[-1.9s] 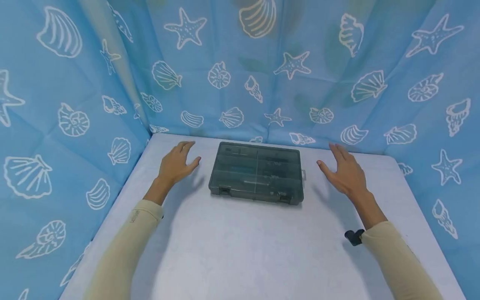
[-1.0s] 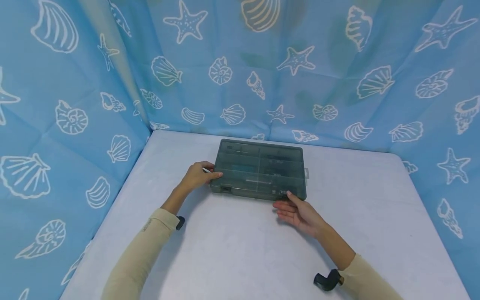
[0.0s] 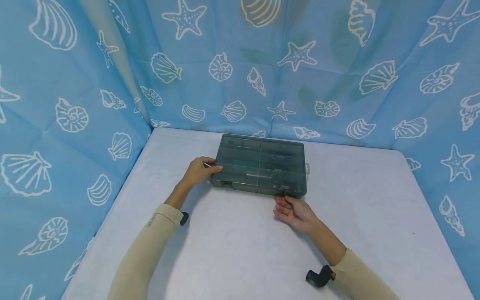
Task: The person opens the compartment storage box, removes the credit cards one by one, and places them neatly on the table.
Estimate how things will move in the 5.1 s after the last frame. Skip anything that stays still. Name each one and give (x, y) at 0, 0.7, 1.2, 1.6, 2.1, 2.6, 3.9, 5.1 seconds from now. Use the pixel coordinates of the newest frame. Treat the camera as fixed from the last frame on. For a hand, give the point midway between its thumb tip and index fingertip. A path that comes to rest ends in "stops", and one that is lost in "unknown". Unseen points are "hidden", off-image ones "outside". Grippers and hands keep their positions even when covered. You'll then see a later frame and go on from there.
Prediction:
left hand: (224, 164) (224, 164) (224, 164) (224, 165) (224, 163) (222, 158) (226, 114) (223, 159)
right hand: (281, 195) (227, 183) (225, 187) (226, 188) (288, 177) (309, 168) (309, 120) (289, 143)

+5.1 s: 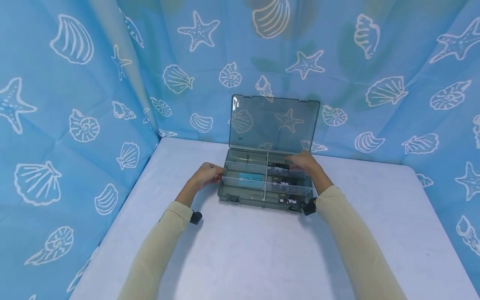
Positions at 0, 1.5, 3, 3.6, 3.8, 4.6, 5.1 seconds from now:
black VIP card: (284, 168) (324, 174) stops
black VIP card: (283, 182) (283, 182) (282, 182) (277, 181) (277, 179) (319, 171) (326, 187)
right hand: (295, 154) (337, 172) (292, 176) (289, 175) (289, 177) (332, 166) (339, 182)

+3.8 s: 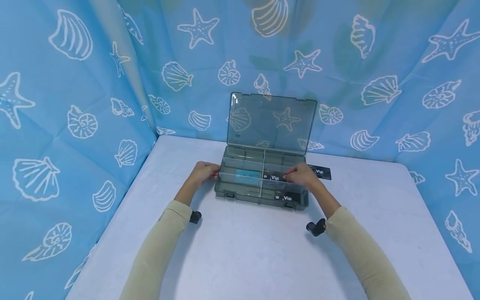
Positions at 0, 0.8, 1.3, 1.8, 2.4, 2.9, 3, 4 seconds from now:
black VIP card: (275, 177) (316, 169) (322, 185) (320, 185) (320, 185) hidden hidden (320, 184)
black VIP card: (287, 197) (287, 197) (287, 197) (287, 197) (287, 197) (287, 197) (287, 197) (274, 196)
right hand: (286, 175) (329, 163) (335, 180) (328, 181) (329, 183) (309, 175) (298, 183) (290, 184)

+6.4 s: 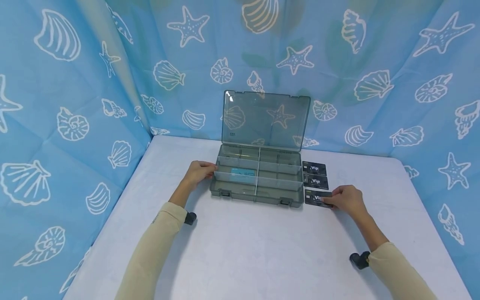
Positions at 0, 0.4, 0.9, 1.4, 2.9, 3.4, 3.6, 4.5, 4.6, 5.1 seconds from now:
teal VIP card: (243, 173) (243, 173) (243, 173) (243, 173) (240, 173) (232, 172) (231, 173) (232, 166) (238, 164) (278, 168)
right hand: (327, 197) (327, 198) (328, 195) (296, 162) (240, 159) (239, 158) (239, 158) (244, 161) (249, 158) (291, 162)

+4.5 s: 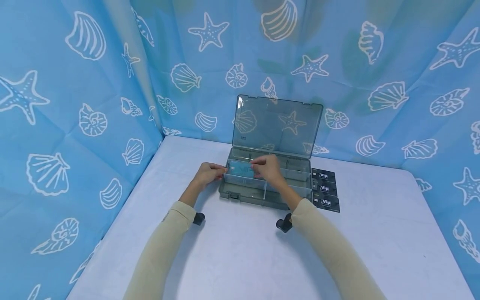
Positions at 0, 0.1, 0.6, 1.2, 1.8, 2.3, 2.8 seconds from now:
teal VIP card: (242, 169) (248, 167) (287, 173) (327, 203) (328, 219) stops
right hand: (254, 164) (260, 162) (301, 167) (339, 196) (338, 212) stops

